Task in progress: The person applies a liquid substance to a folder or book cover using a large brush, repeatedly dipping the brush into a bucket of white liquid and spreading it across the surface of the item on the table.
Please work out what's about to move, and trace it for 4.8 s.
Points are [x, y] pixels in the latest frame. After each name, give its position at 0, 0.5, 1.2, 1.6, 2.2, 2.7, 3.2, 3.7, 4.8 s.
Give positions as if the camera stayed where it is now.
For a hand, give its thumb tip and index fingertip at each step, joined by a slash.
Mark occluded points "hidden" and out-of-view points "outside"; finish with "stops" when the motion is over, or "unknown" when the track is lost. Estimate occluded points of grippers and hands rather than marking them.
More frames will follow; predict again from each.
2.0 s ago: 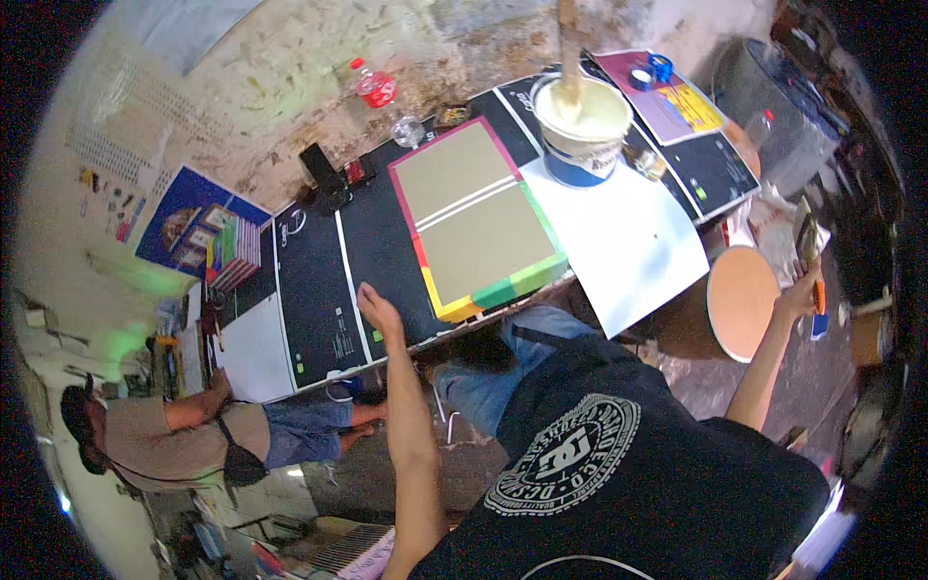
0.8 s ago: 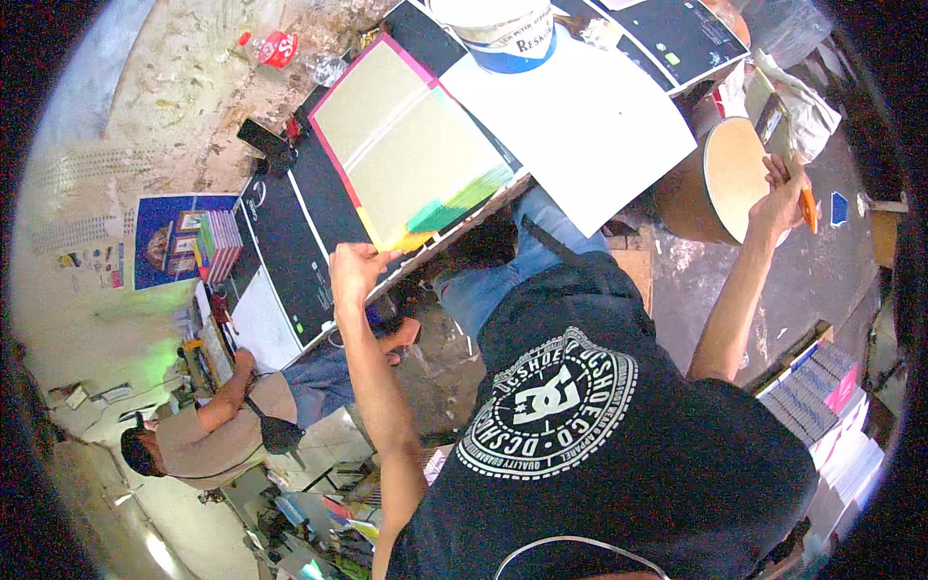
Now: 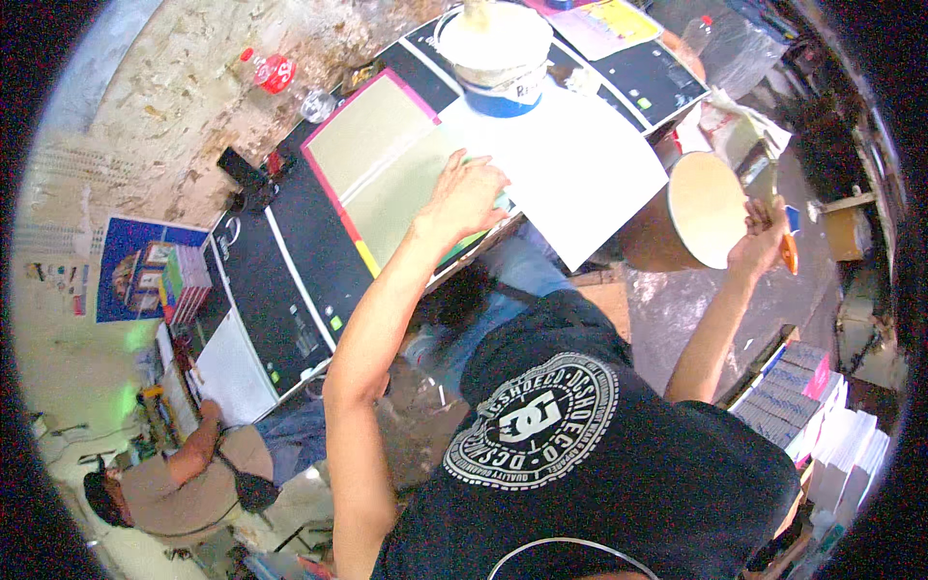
wide brush with orange-tipped handle: [773, 206] [732, 137] [727, 162] [632, 2] [507, 46] outside [498, 18] [439, 20] [627, 98]
left hand: [504, 210]/[504, 176] [527, 211]/[524, 195] [289, 45]/[269, 27] [278, 298]/[261, 300] [367, 459]/[361, 462] [365, 404]/[357, 403] [366, 401]/[361, 398] [327, 299]/[326, 276] [404, 82]/[376, 81]
right hand: [779, 206]/[770, 198] [745, 145]/[732, 138] [746, 176]/[732, 163] outside [497, 46]/[508, 32] outside [469, 8]/[495, 5] [421, 31]/[403, 18] [638, 81]/[617, 69]

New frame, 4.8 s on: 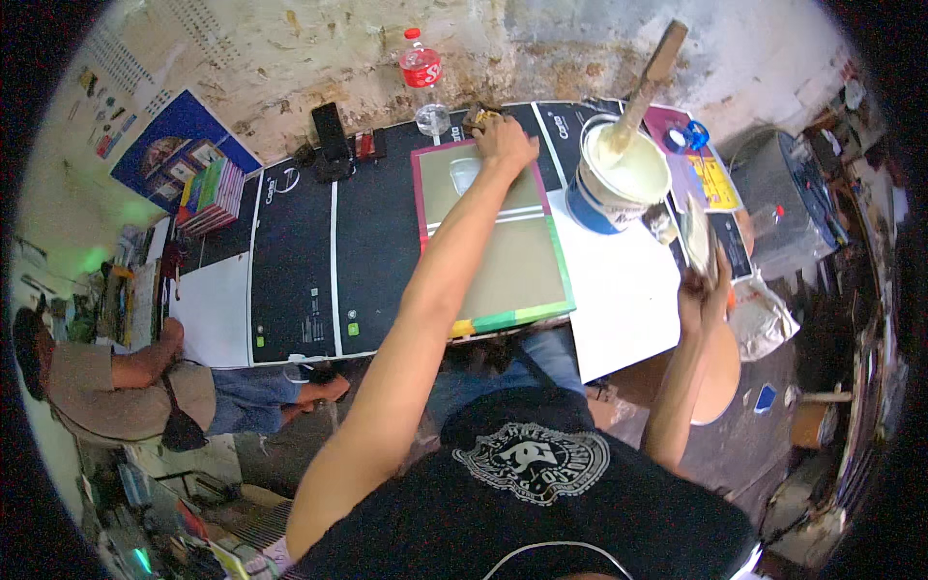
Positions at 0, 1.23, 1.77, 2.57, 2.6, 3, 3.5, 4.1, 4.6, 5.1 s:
wide brush with orange-tipped handle: [706, 254] [502, 186] [523, 227] [572, 283] [579, 284] [573, 227] [660, 278] [536, 236] [506, 245] [593, 232]
left hand: [532, 137]/[509, 121] [435, 251]/[447, 257] [415, 257]/[441, 259] [385, 274]/[414, 255] [387, 273]/[415, 255] [373, 277]/[403, 253] [392, 275]/[416, 256] [388, 272]/[417, 255] [387, 279]/[414, 258] [395, 277]/[424, 260]
right hand: [722, 246]/[709, 228] [498, 174]/[511, 158] [518, 216]/[526, 198] [585, 299]/[570, 287] [595, 303]/[579, 291] [554, 226]/[557, 190] [649, 271]/[661, 243] [532, 230]/[538, 206] [488, 248]/[505, 239] [583, 231]/[595, 221]

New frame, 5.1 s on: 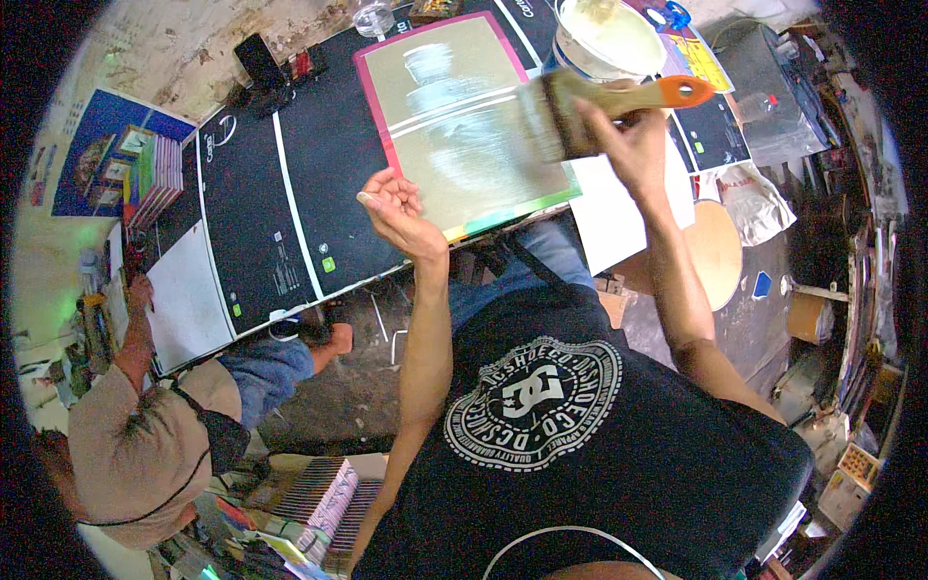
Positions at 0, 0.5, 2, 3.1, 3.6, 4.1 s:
wide brush with orange-tipped handle: [594, 110] [562, 105] [750, 115] [449, 66] [468, 65] [558, 102]
left hand: [361, 200]/[392, 172] [366, 190]/[402, 171] [503, 14]/outside [393, 147]/[424, 162] [381, 159]/[422, 169] [378, 162]/[416, 169]
right hand: [584, 109]/[593, 98] [559, 112]/[565, 99] [777, 128]/[764, 103] [435, 75]/[441, 44] [445, 77]/[454, 37] [530, 101]/[538, 68]

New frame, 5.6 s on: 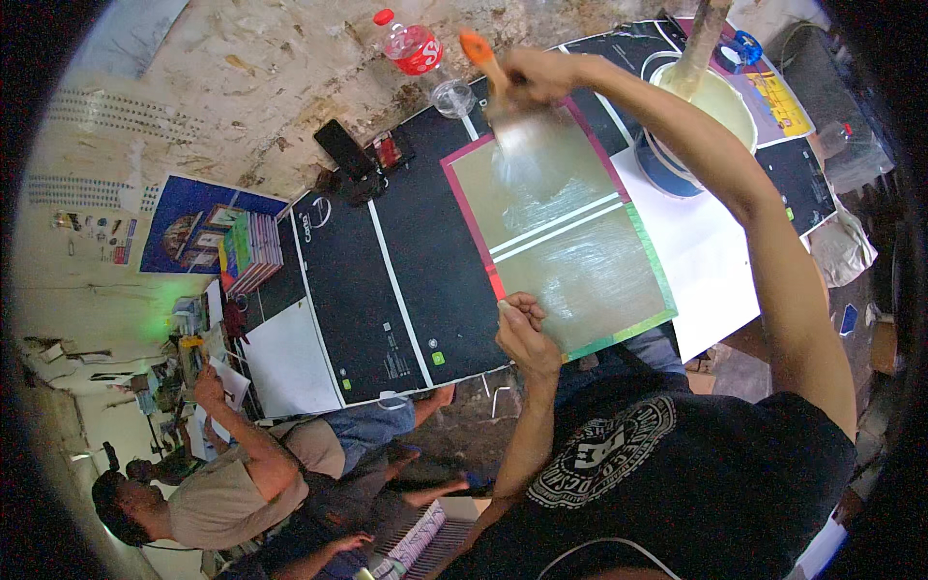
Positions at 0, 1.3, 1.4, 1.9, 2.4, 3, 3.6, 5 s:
wide brush with orange-tipped handle: [503, 94] [529, 115] [555, 82] [627, 106] [646, 186] [778, 252] [447, 317] [523, 282]
left hand: [501, 304]/[533, 298] [504, 300]/[534, 296] [502, 298]/[533, 293] [512, 288]/[534, 287] [510, 286]/[535, 286] [420, 221]/[468, 216] [548, 105]/[544, 135] [550, 116]/[524, 136]
right hand: [518, 102]/[503, 91] [547, 114]/[532, 107] [556, 92]/[552, 78] [609, 124]/[624, 112] [633, 185]/[644, 180] [751, 244]/[764, 223] [476, 292]/[436, 273] [543, 300]/[515, 279]

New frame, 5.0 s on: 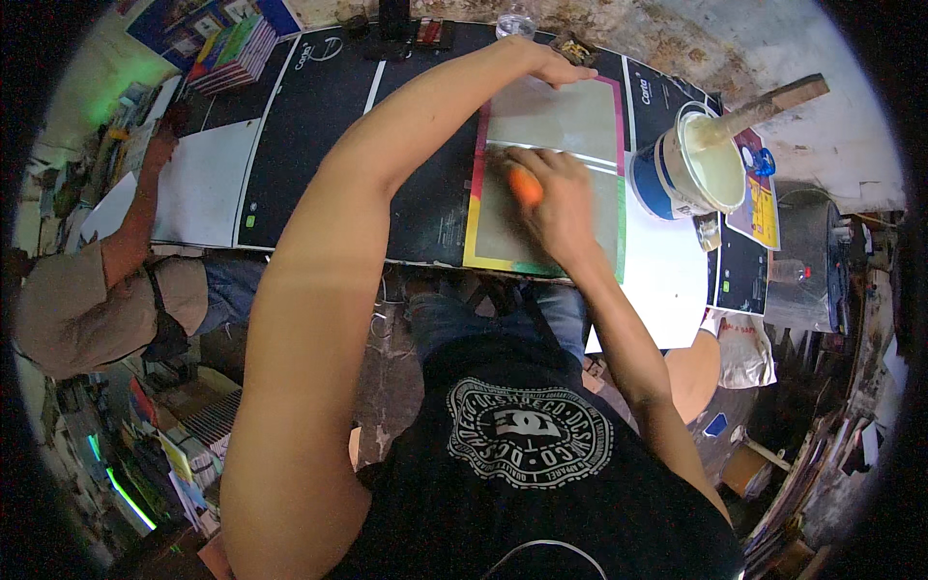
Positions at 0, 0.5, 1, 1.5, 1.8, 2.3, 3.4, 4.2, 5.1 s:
wide brush with orange-tipped handle: [515, 174] [534, 181] [474, 283] [469, 309] [551, 217] [567, 312] [576, 199] [659, 318] [730, 278]
left hand: [602, 82]/[561, 87] [600, 84]/[558, 85] [606, 82]/[563, 81] [602, 82]/[557, 83] [591, 81]/[546, 77] [599, 75]/[554, 72] [594, 82]/[547, 74] [584, 85]/[546, 70] [496, 247]/[485, 228]
right hand: [522, 200]/[511, 167] [539, 214]/[535, 181] [496, 289]/[465, 260] [494, 310]/[472, 292] [556, 232]/[536, 198] [578, 294]/[548, 276] [587, 212]/[564, 200] [673, 324]/[656, 316] [730, 269]/[732, 269]

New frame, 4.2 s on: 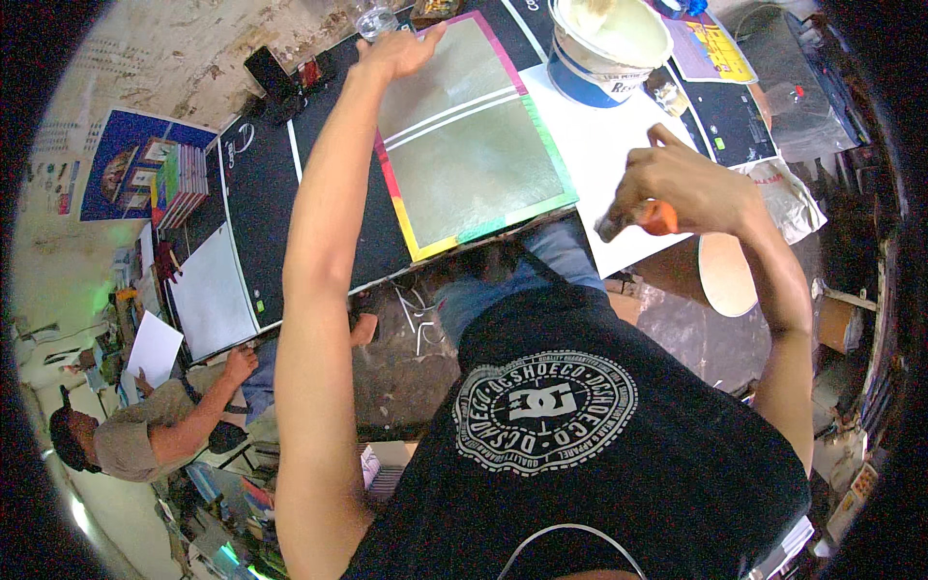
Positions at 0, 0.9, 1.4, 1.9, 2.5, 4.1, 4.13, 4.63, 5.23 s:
wide brush with orange-tipped handle: [632, 217] [693, 134] [449, 11] [334, 8] [361, 96] outside outside [353, 48] [410, 24]
left hand: [446, 35]/[413, 43] [436, 230]/[420, 218] [460, 217]/[425, 184] [462, 222]/[430, 190] [420, 18]/[417, 52] [487, 223]/[460, 192] [487, 222]/[460, 192] [488, 226]/[463, 196] [422, 153]/[387, 113]
right hand: [652, 216]/[627, 217] [687, 124]/[693, 122] [441, 21]/[444, 5] [344, 18]/[348, 12] [375, 100]/[356, 89] outside [437, 5]/outside [357, 49]/[350, 46] [407, 28]/[405, 18]

